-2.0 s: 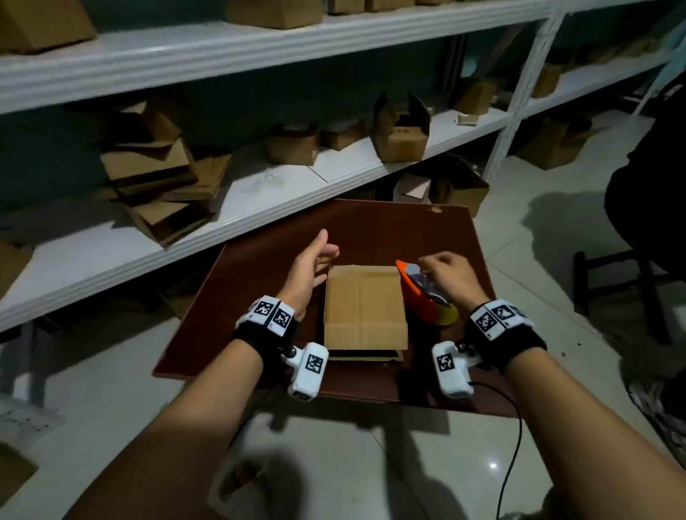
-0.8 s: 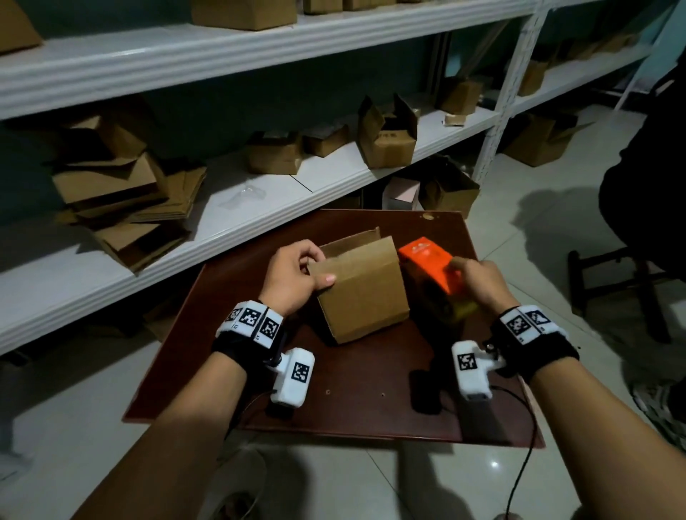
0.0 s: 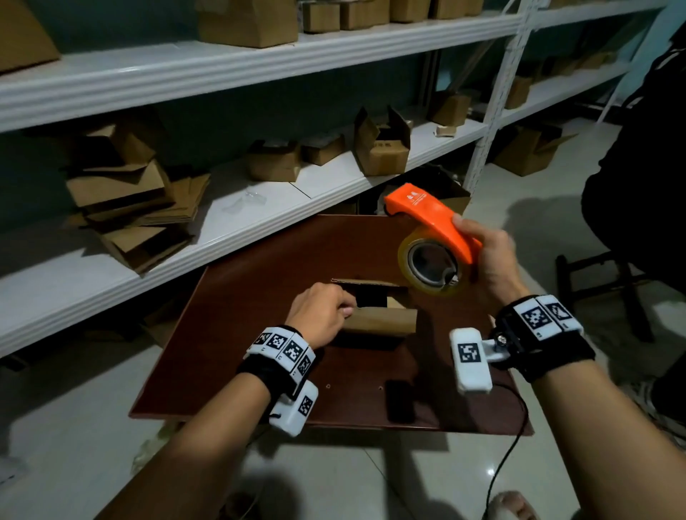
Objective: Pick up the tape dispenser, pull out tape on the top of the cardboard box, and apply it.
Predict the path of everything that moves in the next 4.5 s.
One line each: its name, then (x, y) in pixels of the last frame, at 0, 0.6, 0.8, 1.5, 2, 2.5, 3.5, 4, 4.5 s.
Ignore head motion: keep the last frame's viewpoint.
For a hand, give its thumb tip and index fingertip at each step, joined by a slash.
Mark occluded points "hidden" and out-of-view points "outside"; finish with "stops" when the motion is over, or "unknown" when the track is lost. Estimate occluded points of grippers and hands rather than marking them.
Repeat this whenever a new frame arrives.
orange tape dispenser: (431, 237) (406, 260) (397, 258) (394, 265) (399, 264) (392, 270) (378, 275) (373, 274) (384, 275)
left hand: (349, 302)/(356, 303) (351, 290)/(325, 268) (354, 287)/(344, 258) (366, 295)/(356, 293) (371, 298)/(365, 282) (339, 279)/(356, 271) (333, 299)/(327, 305) (332, 299)/(329, 301) (334, 282)/(330, 294)
right hand: (451, 223)/(443, 233) (418, 232)/(416, 248) (407, 236)/(408, 252) (414, 244)/(415, 261) (414, 290)/(415, 247) (406, 287)/(412, 250) (396, 293)/(402, 268) (400, 289)/(404, 277) (412, 293)/(411, 280)

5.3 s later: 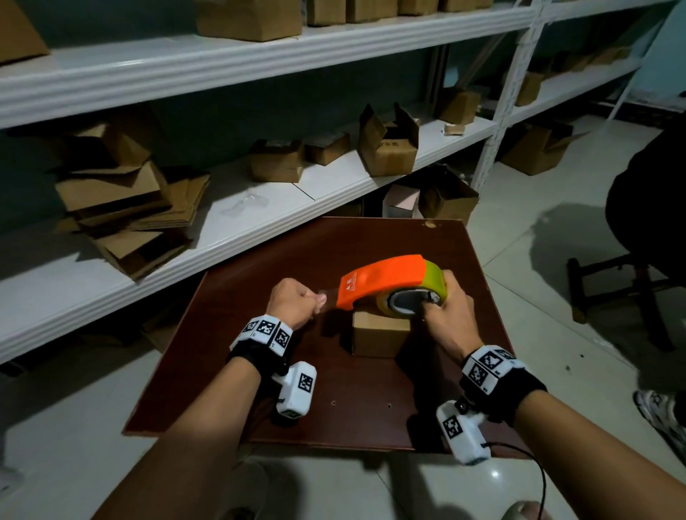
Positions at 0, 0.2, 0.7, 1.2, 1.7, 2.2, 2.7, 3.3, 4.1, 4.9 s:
small cardboard box: (384, 331) (384, 331) (384, 331) (384, 331) (384, 331) (384, 331) (388, 335) (389, 333) (396, 334) (401, 327)
orange tape dispenser: (393, 285) (390, 285) (390, 288) (390, 288) (390, 287) (390, 287) (389, 284) (385, 284) (388, 286) (418, 285)
left hand: (321, 296)/(318, 312) (324, 301)/(322, 316) (335, 325)/(340, 328) (340, 321)/(344, 329) (346, 324)/(348, 327) (341, 334)/(338, 310) (390, 314)/(382, 307) (391, 318)/(389, 324) (389, 317)/(384, 315) (391, 316)/(366, 290)
right hand: (422, 299)/(422, 286) (419, 303)/(420, 290) (418, 301)/(418, 286) (415, 299)/(414, 283) (418, 298)/(414, 282) (418, 298)/(413, 282) (418, 297)/(413, 281) (388, 252)/(398, 270) (383, 262)/(401, 274) (420, 260)/(441, 274)

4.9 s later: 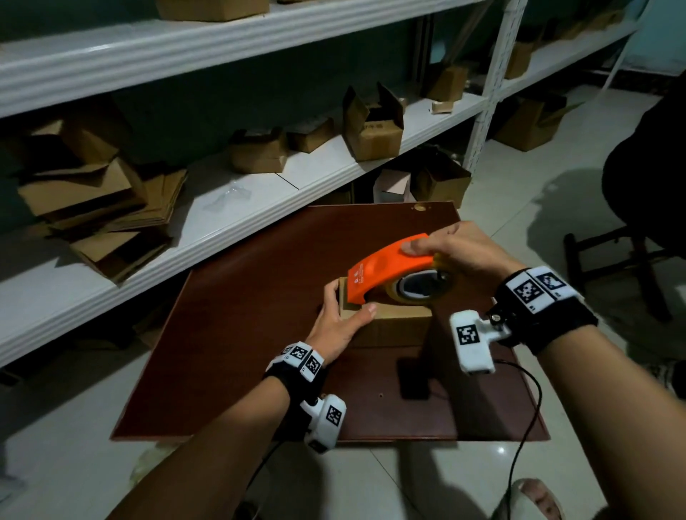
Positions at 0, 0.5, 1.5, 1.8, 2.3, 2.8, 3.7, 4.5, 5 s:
small cardboard box: (386, 316) (385, 315) (386, 317) (385, 315) (385, 315) (358, 322) stops
orange tape dispenser: (401, 271) (418, 265) (420, 272) (420, 271) (417, 270) (387, 281) (383, 283) (399, 282) (413, 282)
left hand: (377, 304)/(352, 280) (375, 307)/(350, 280) (381, 313)/(351, 281) (382, 318)/(352, 281) (354, 282)/(351, 281) (332, 293)/(327, 288) (373, 332)/(349, 284) (365, 338)/(351, 282) (364, 339)/(351, 287)
right hand: (402, 245)/(424, 258) (416, 242)/(437, 255) (409, 251)/(433, 258) (403, 252)/(427, 257) (402, 252)/(422, 257) (376, 262)/(398, 269) (364, 265)/(391, 271) (395, 267)/(410, 275) (410, 263)/(427, 274)

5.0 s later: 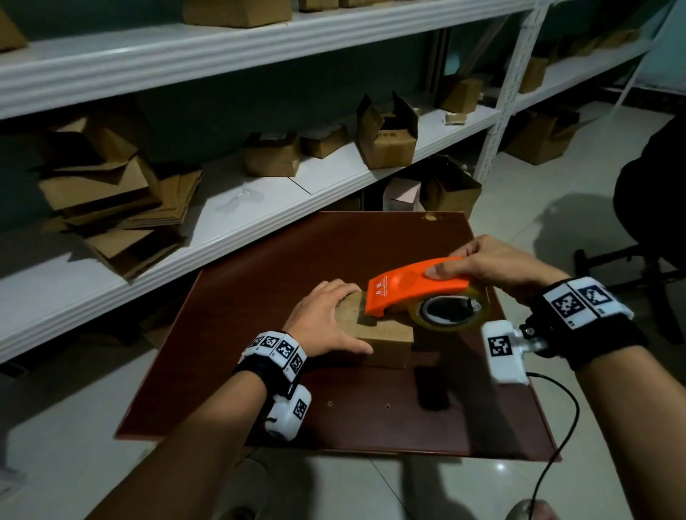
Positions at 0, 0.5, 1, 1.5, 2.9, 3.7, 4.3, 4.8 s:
small cardboard box: (372, 332) (370, 328) (372, 328) (372, 327) (361, 325) (347, 321) (312, 315) (311, 313)
orange tape dispenser: (428, 293) (445, 287) (455, 293) (448, 291) (441, 292) (430, 297) (395, 309) (395, 317)
left hand: (374, 348)/(362, 294) (372, 345)/(360, 297) (373, 347)/(362, 296) (374, 346)/(362, 296) (330, 280)/(339, 295) (401, 340)/(366, 287) (373, 330)/(350, 285) (370, 329)/(350, 280)
right hand: (426, 273)/(441, 285) (441, 268)/(459, 276) (446, 271)/(464, 281) (431, 271)/(451, 270) (427, 272)/(446, 279) (415, 277)/(434, 285) (378, 286)/(406, 301) (394, 298)/(413, 290)

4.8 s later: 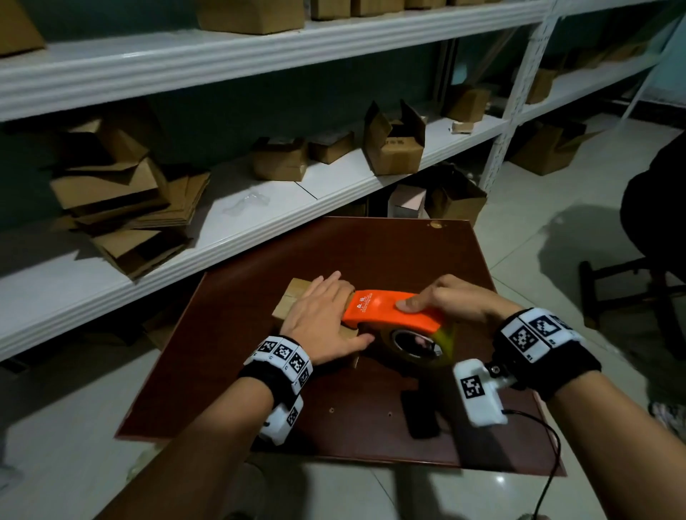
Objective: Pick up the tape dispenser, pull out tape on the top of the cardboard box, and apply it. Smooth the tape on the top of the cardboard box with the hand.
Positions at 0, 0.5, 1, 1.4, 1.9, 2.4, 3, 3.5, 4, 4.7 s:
orange tape dispenser: (400, 324) (407, 320) (437, 319) (460, 320) (452, 325) (428, 335) (450, 304) (429, 333) (422, 328) (422, 328)
left hand: (374, 335)/(355, 285) (364, 333)/(355, 289) (364, 333)/(352, 286) (367, 325)/(354, 280) (372, 321)/(354, 281) (373, 319)/(355, 282) (375, 314)/(356, 282) (374, 316)/(354, 283) (372, 320)/(357, 283) (354, 341)/(360, 276)
right hand: (399, 305)/(418, 297) (391, 297)/(412, 309) (427, 298)/(442, 304) (441, 299)/(461, 304) (423, 312)/(458, 300) (424, 306)/(456, 294) (444, 300)/(472, 301) (418, 312)/(437, 318) (373, 318)/(381, 305) (369, 344)/(382, 329)

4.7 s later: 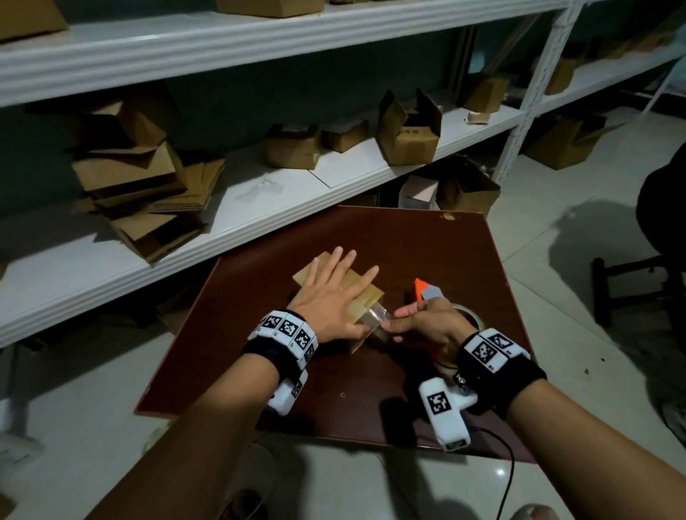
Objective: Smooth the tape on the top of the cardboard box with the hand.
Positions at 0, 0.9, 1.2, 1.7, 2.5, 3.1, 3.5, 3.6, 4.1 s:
left hand: (367, 329)/(374, 266) (351, 343)/(363, 264) (354, 342)/(365, 265) (353, 339)/(367, 260) (352, 337)/(364, 263) (368, 330)/(356, 258) (368, 306)/(347, 251) (371, 307)/(337, 244) (353, 295)/(323, 259)
right hand: (382, 332)/(395, 318) (366, 330)/(390, 319) (364, 328)/(387, 317) (368, 340)/(384, 317) (361, 326)/(368, 263) (359, 305)/(367, 269) (361, 300)/(369, 270) (364, 302)/(371, 270) (360, 299)/(382, 275)

